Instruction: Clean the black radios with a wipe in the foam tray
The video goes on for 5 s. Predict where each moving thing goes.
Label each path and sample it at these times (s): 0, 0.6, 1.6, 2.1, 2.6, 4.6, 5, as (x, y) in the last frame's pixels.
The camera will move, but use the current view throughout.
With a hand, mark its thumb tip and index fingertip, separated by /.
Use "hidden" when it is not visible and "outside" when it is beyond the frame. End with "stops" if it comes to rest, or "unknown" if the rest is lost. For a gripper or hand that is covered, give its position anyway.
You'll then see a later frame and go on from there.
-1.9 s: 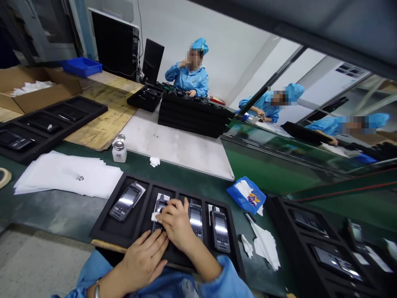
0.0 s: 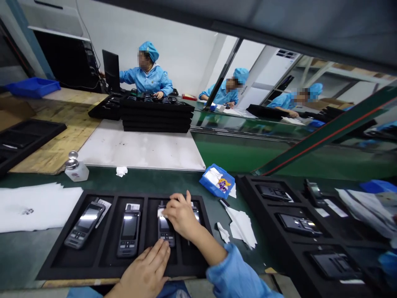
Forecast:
small white wipe: (161, 212) (165, 210) (188, 210) (186, 220) (184, 230) hidden hidden
black foam tray: (140, 235) (140, 235) (140, 235) (140, 235) (140, 235) (154, 201) (154, 199)
black radio: (86, 223) (86, 223) (86, 223) (86, 223) (86, 223) (98, 203) (102, 197)
black radio: (129, 232) (129, 232) (129, 232) (129, 232) (129, 232) (138, 202) (138, 200)
black radio: (165, 227) (165, 227) (165, 227) (165, 227) (165, 227) (166, 194) (167, 194)
black radio: (195, 217) (195, 217) (195, 217) (195, 217) (195, 217) (188, 189) (188, 189)
left hand: (164, 269)/(169, 250) (160, 268)/(169, 250) (195, 264)/(198, 252) unknown
right hand: (167, 220)/(160, 222) (171, 218)/(165, 220) (197, 218)/(191, 221) unknown

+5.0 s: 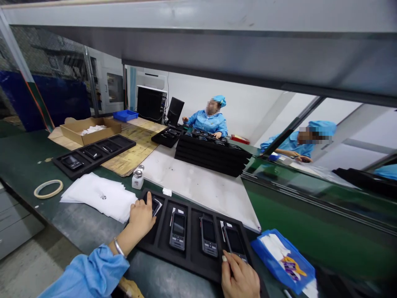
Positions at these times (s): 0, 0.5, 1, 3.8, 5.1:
black radio: (153, 208) (145, 224) (141, 254) (140, 225) (128, 230)
left hand: (153, 214)/(149, 193) (146, 232)/(140, 200) (135, 259)/(146, 224) (116, 208)/(117, 212) (112, 216)/(111, 222)
right hand: (226, 258)/(224, 251) (226, 261)/(228, 251) (149, 281)/(165, 233) (138, 242)/(154, 225) (125, 244)/(142, 229)

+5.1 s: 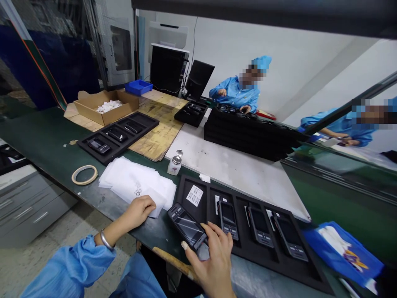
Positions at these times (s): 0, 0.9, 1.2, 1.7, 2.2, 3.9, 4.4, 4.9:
black radio: (187, 226) (175, 219) (174, 219) (171, 208) (189, 195) (196, 196) stops
black radio: (228, 219) (228, 219) (228, 219) (228, 219) (228, 219) hidden hidden (193, 245)
translucent white bag: (141, 201) (144, 200) (152, 208) (169, 210) (190, 199) (196, 195) stops
left hand: (154, 205)/(155, 210) (165, 211)/(166, 218) (172, 238)/(179, 217) (180, 217)/(169, 185) (196, 179)/(195, 168) (233, 266)/(250, 235) (154, 206)/(155, 208) (155, 216)/(156, 214)
right hand: (186, 241)/(200, 225) (172, 231)/(181, 213) (176, 231)/(184, 210) (190, 223)/(194, 196) (219, 242)/(216, 228) unknown

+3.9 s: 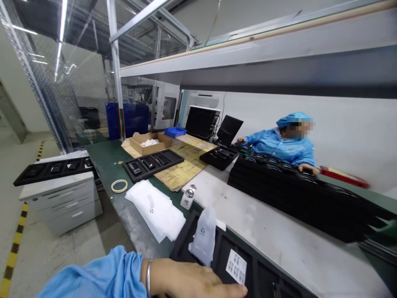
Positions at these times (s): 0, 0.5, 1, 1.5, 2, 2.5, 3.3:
black radio: hidden hidden (185, 281) (180, 254) (170, 258) (174, 250) (165, 239)
translucent white bag: hidden (154, 215) (148, 216) (145, 219) (149, 226) (150, 229) (160, 237)
left hand: outside/(244, 288) (161, 229)/(161, 231) (159, 238)/(161, 237) (161, 231)/(163, 235) (162, 238)/(164, 244) (160, 248)/(176, 229) (171, 247)/(167, 213)

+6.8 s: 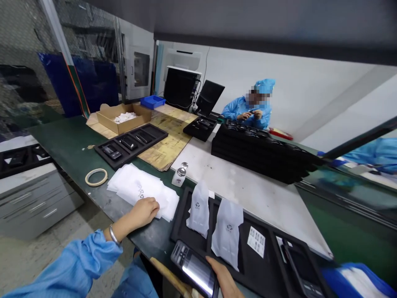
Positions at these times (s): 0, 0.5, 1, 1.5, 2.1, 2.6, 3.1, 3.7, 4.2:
black radio: (209, 268) (187, 244) (180, 241) (175, 243) (172, 231) (171, 236) (215, 240) (265, 244) (263, 240)
black radio: (304, 272) (304, 272) (304, 272) (304, 272) (304, 272) (304, 272) (304, 272) (304, 272) (318, 283)
translucent white bag: (143, 197) (141, 208) (147, 215) (145, 226) (163, 227) (164, 232) (210, 237) (266, 242) (262, 237)
left hand: (157, 209)/(157, 213) (154, 220)/(155, 225) (158, 231)/(163, 231) (162, 251)/(175, 221) (178, 237)/(170, 203) (181, 245)/(169, 211) unknown

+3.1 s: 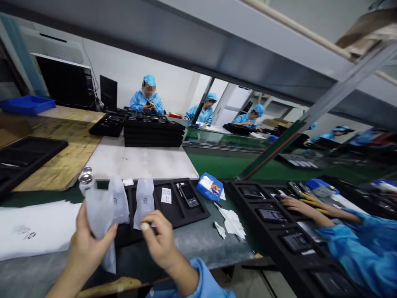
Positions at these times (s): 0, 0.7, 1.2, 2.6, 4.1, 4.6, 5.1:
black radio: (133, 225) (169, 199) stops
black radio: (188, 195) (188, 195) (189, 203) (120, 250) hidden hidden (113, 233)
translucent white bag: (129, 225) (169, 198) stops
translucent white bag: hidden hidden hidden hidden (55, 245) (44, 254) (30, 265)
right hand: (144, 226)/(140, 227) (204, 207)/(204, 199) (188, 209)/(199, 190) (150, 262)/(143, 240) unknown

